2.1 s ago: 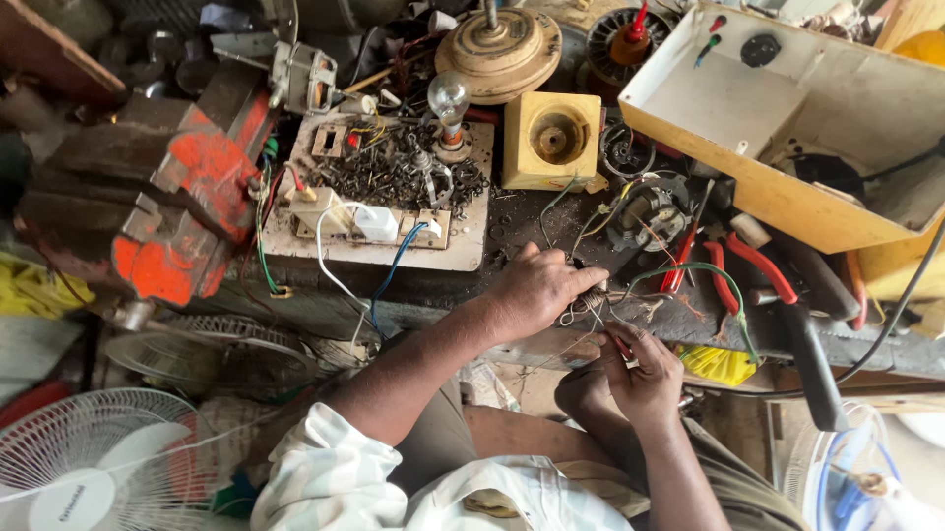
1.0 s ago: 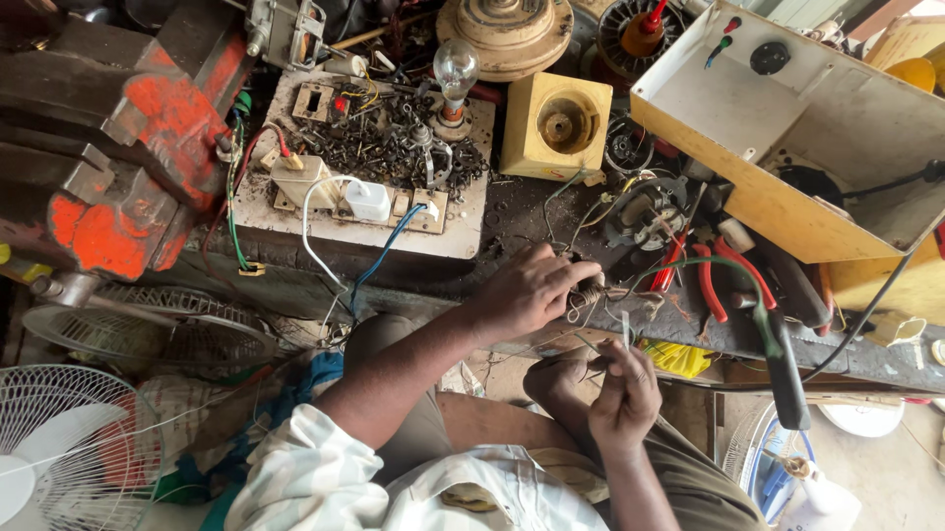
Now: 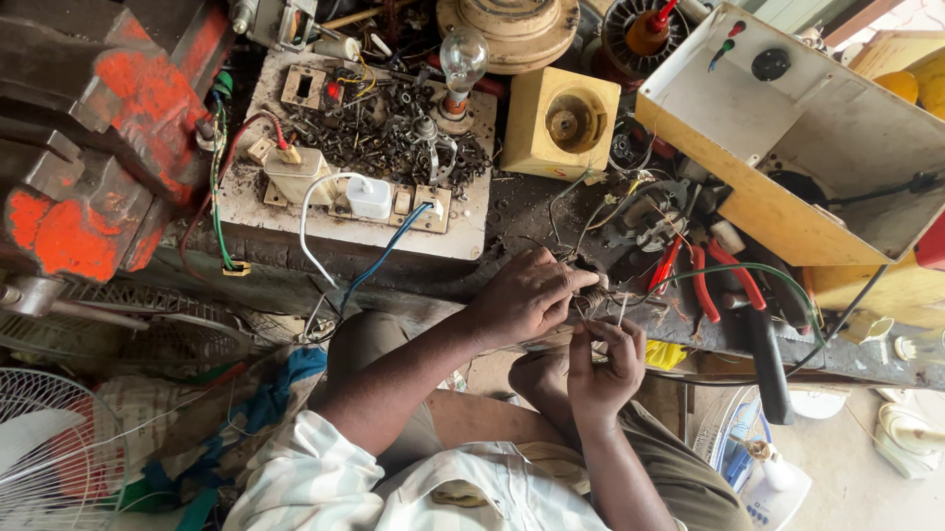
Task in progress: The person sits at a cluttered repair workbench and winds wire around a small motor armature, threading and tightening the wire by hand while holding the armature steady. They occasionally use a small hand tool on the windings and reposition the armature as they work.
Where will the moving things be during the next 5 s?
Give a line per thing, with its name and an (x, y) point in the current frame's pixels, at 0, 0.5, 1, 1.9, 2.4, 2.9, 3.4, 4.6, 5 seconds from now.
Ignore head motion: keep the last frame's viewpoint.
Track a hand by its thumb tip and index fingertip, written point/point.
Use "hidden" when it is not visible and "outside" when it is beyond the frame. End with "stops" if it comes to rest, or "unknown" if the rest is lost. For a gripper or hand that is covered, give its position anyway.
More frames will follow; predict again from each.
small orange-handled screwdriver: (622, 313) (607, 307) (632, 300) (627, 291) (633, 291) (635, 285) (628, 278) (620, 277) (619, 277)
length of beige winding thread: (582, 316) (575, 307) (580, 297) (573, 288) (570, 285) (573, 293) (569, 292) (558, 289) (558, 289)
left hand: (570, 302)/(596, 275) (567, 296)/(587, 271) (565, 290)/(583, 264) (559, 280)/(574, 259) (548, 271)/(562, 252) (555, 282)/(568, 266) (551, 288)/(562, 267) (540, 286)/(552, 265) (540, 286)/(552, 268)
right hand: (580, 326)/(590, 325) (570, 320)/(580, 314) (589, 312)/(597, 309) (581, 299)/(594, 310) (584, 304)/(598, 307) (594, 296)/(603, 305) (597, 294)/(601, 304) (587, 292)/(595, 303) (586, 293)/(593, 302)

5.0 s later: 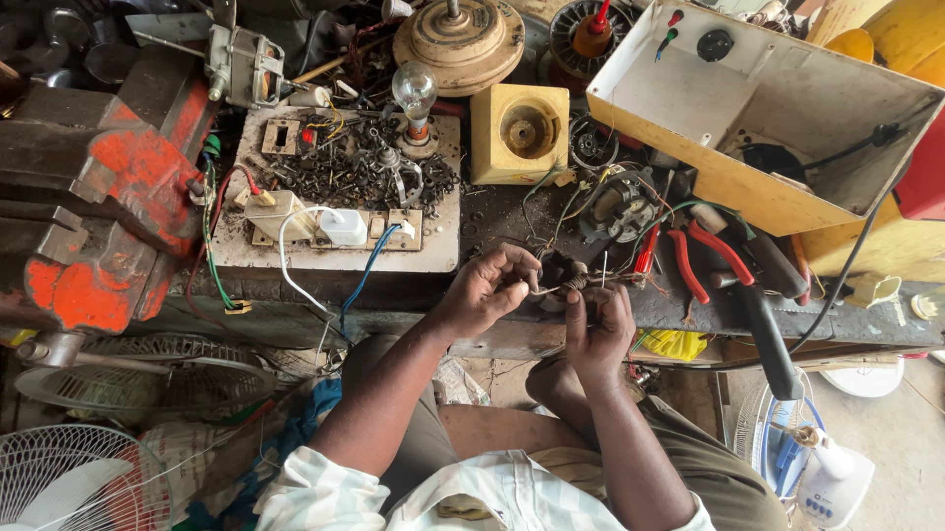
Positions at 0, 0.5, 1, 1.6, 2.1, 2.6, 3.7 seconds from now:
small orange-handled screwdriver: (604, 271) (603, 271) (613, 259) (599, 262) (593, 264) (592, 278) (588, 304)
length of beige winding thread: (545, 291) (545, 291) (559, 282) (540, 287) (534, 284) (533, 296) (533, 317)
left hand: (526, 289)/(535, 270) (530, 290)/(540, 271) (552, 282)/(562, 259) (534, 284)/(544, 261) (521, 282)/(532, 259) (510, 297)/(517, 277) (511, 322)/(518, 308)
right hand: (574, 291)/(583, 299) (576, 294)/(585, 303) (582, 277)/(594, 295) (572, 281)/(580, 282) (564, 291)/(572, 285) (562, 307)/(571, 299) (556, 327)/(568, 311)

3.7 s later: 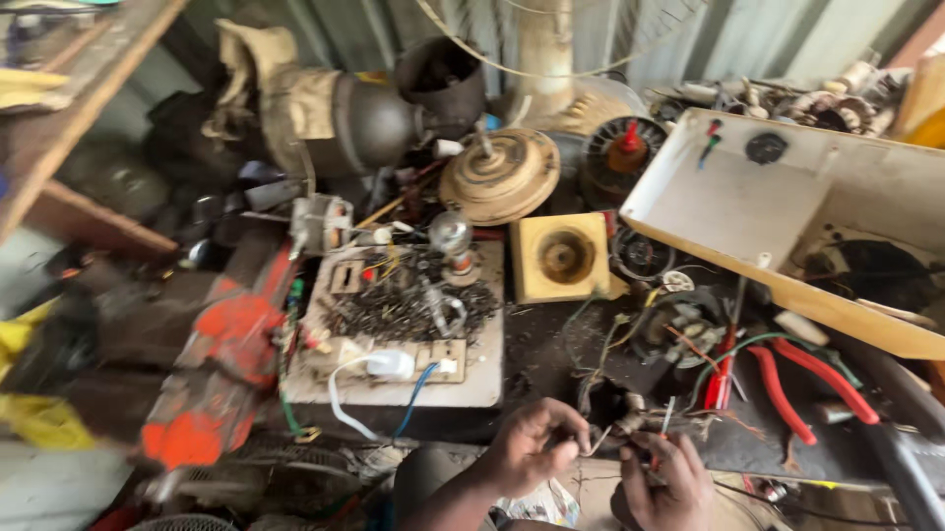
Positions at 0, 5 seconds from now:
small motor armature with lead wires: (613, 407) (652, 382)
left hand: (571, 449)/(577, 433) (90, 386)/(24, 399)
right hand: (628, 451)/(640, 433) (643, 387)/(651, 387)

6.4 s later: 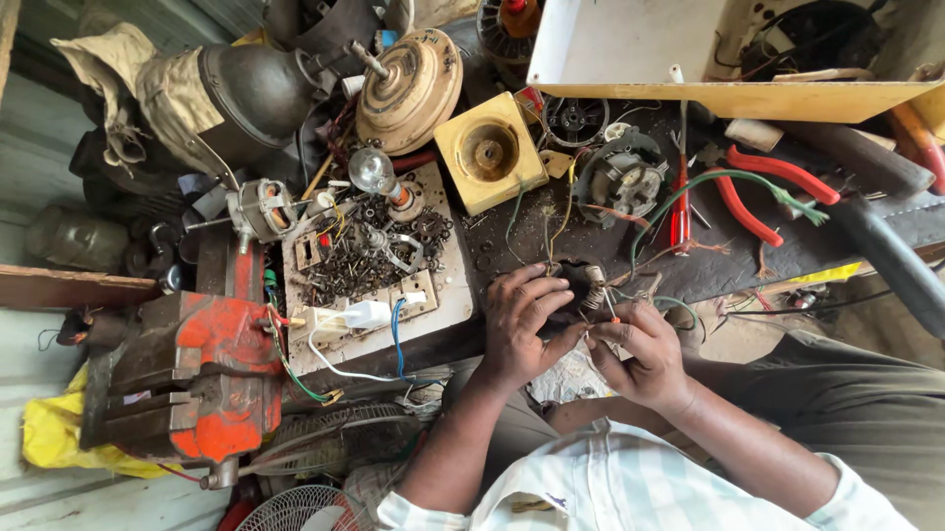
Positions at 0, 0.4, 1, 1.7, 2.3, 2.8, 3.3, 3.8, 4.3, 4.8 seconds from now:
small motor armature with lead wires: (579, 286) (579, 285) (580, 288) (579, 286) (579, 281) (580, 270) stops
small orange-handled screwdriver: (613, 313) (621, 306) (650, 312) (629, 280) (628, 267) (627, 255) (626, 255) (624, 253) stops
length of beige winding thread: (588, 322) (596, 320) (614, 307) (598, 298) (595, 294) (595, 285) stops
left hand: (585, 325)/(570, 295) (589, 328)/(591, 317) (586, 329)/(587, 322) (585, 328)/(586, 319) (583, 322)/(584, 314) (582, 296)/(581, 291) stops
right hand: (593, 344)/(594, 331) (599, 337)/(602, 325) (625, 334)/(625, 320) (606, 312)/(606, 296) (608, 304)/(609, 290) (606, 291)/(612, 276) (606, 290)/(614, 278) (606, 287)/(611, 275) (603, 283)/(612, 274) (605, 279)/(614, 271)

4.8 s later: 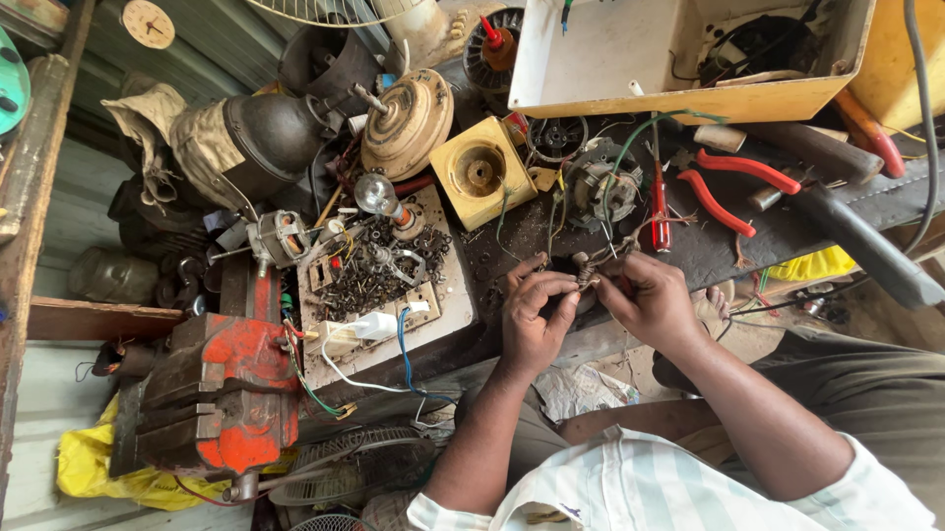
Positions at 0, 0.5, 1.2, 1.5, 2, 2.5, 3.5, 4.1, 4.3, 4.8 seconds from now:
small orange-handled screwdriver: (611, 251) (649, 308) (649, 328) (667, 325) (736, 344) (730, 342) (615, 370) (618, 338) (604, 336) (608, 331)
length of beige winding thread: (586, 285) (608, 304) (609, 306) (610, 308) (608, 308) (607, 329) hidden (589, 321) (589, 324) (585, 310)
left hand: (576, 294)/(574, 287) (573, 300)/(571, 295) (583, 307)/(581, 300) (592, 313)/(573, 287) (586, 318)/(574, 294) (554, 313)/(566, 287) (614, 392)/(609, 311) (578, 368)/(588, 325) (599, 338)/(586, 312) (581, 317)/(582, 288)
right hand: (599, 282)/(607, 275) (637, 345)/(637, 331) (631, 363)/(628, 328) (643, 363)/(648, 322) (718, 343)/(720, 322) (722, 339)/(712, 321) (618, 373)/(600, 354) (609, 340)/(609, 328) (595, 347)/(605, 332) (593, 337)/(599, 323)

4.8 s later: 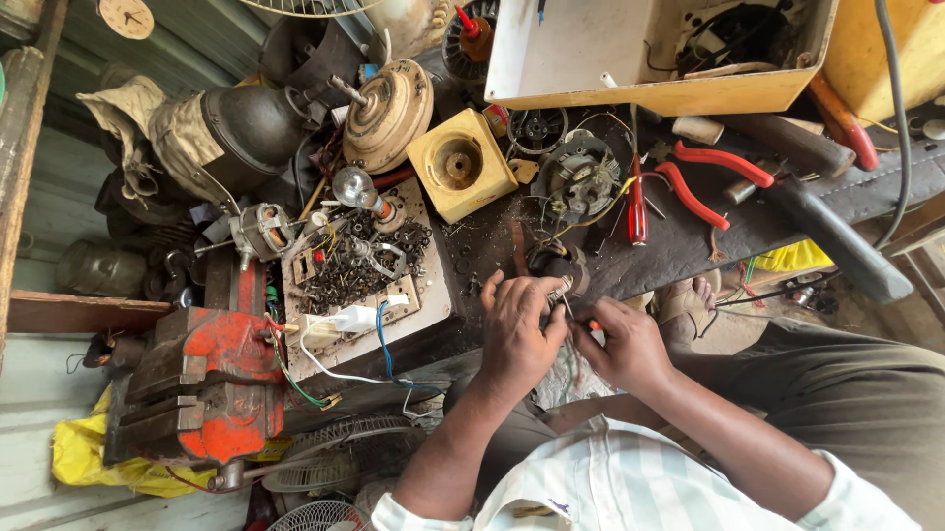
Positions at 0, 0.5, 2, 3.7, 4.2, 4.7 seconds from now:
small orange-handled screwdriver: (588, 323) (609, 337) (764, 237) hidden hidden hidden
length of beige winding thread: (564, 302) (576, 316) (568, 309) (607, 346) (688, 379) (769, 480)
left hand: (560, 309)/(560, 281) (568, 314)/(566, 287) (586, 357)/(579, 346) (531, 338)/(531, 333) (530, 345)/(526, 340) (574, 373)/(569, 360)
right hand: (573, 329)/(579, 315) (582, 352)/(586, 350) (773, 259)/(771, 227) unknown

